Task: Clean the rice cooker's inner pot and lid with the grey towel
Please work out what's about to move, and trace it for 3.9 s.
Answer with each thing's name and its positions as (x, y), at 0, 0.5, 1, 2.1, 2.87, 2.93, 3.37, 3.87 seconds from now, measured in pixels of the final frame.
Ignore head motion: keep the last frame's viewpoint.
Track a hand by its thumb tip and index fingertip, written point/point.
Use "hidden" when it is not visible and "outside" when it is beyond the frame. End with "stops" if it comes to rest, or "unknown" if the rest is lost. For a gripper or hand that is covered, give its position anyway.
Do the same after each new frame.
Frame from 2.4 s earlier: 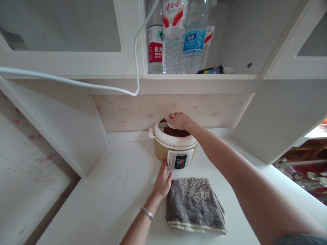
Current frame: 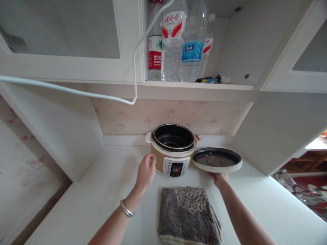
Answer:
white and brown cooker lid: (217, 160) (219, 163) (224, 167) stops
black and gold inner pot: (173, 137) (174, 137) (175, 137) (121, 123) (117, 166) (118, 166) (121, 164) (120, 163)
grey patterned towel: (189, 215) (189, 215) (189, 215) (189, 215) (190, 227) (191, 227) (199, 241) (190, 244)
left hand: (155, 157)/(156, 157) (163, 140)/(157, 143) (160, 135)/(158, 133) (94, 132)/(87, 138) (98, 173)/(95, 176) (99, 173)/(97, 176) (103, 171)/(101, 174) (103, 170)/(101, 177)
right hand: (212, 164)/(216, 164) (219, 178)/(218, 177) (223, 187)/(220, 185) (216, 190)/(214, 187) outside/(172, 221) outside/(173, 225) outside outside/(186, 225)

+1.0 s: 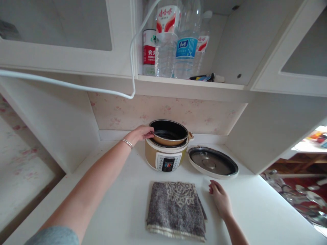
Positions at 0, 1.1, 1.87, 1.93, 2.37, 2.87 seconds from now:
black and gold inner pot: (169, 133) (114, 117) (109, 159) (110, 159) (114, 158) (113, 157)
grey patterned towel: (176, 209) (176, 209) (177, 218) (178, 219) (185, 232) (176, 234)
left hand: (154, 131)/(152, 129) (86, 124)/(78, 130) (90, 165)/(87, 168) (92, 165)/(89, 168) (95, 163)/(94, 167) (95, 163)/(93, 169)
right hand: (212, 183)/(209, 181) (205, 185)/(204, 183) outside/(160, 212) outside/(161, 216) outside/(165, 242) (177, 235)/(172, 216)

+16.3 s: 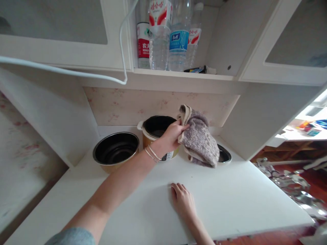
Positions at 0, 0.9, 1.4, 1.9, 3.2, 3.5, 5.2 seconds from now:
black and gold inner pot: (117, 152) (117, 152) (114, 152) (108, 130) (162, 126) stops
grey patterned towel: (199, 139) (187, 190) stops
left hand: (193, 125)/(194, 120) (109, 174)/(108, 171) (94, 156)/(96, 155) unknown
right hand: (174, 189)/(171, 188) (146, 165)/(144, 166) (134, 147)/(134, 148) (140, 133)/(138, 128) (179, 122)/(179, 127) (179, 124)/(179, 128) unknown

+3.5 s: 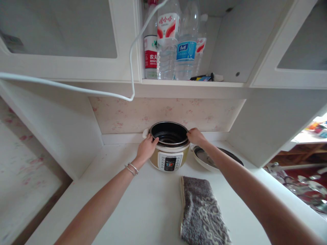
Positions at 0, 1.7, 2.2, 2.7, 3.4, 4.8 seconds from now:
white and brown cooker lid: (219, 159) hidden hidden (213, 147) (175, 129) (171, 134)
left hand: (158, 138)/(157, 137) (163, 157)/(153, 138) (163, 158)/(153, 139) (164, 157)/(154, 139) (147, 149)/(146, 139) (146, 139)/(148, 136)

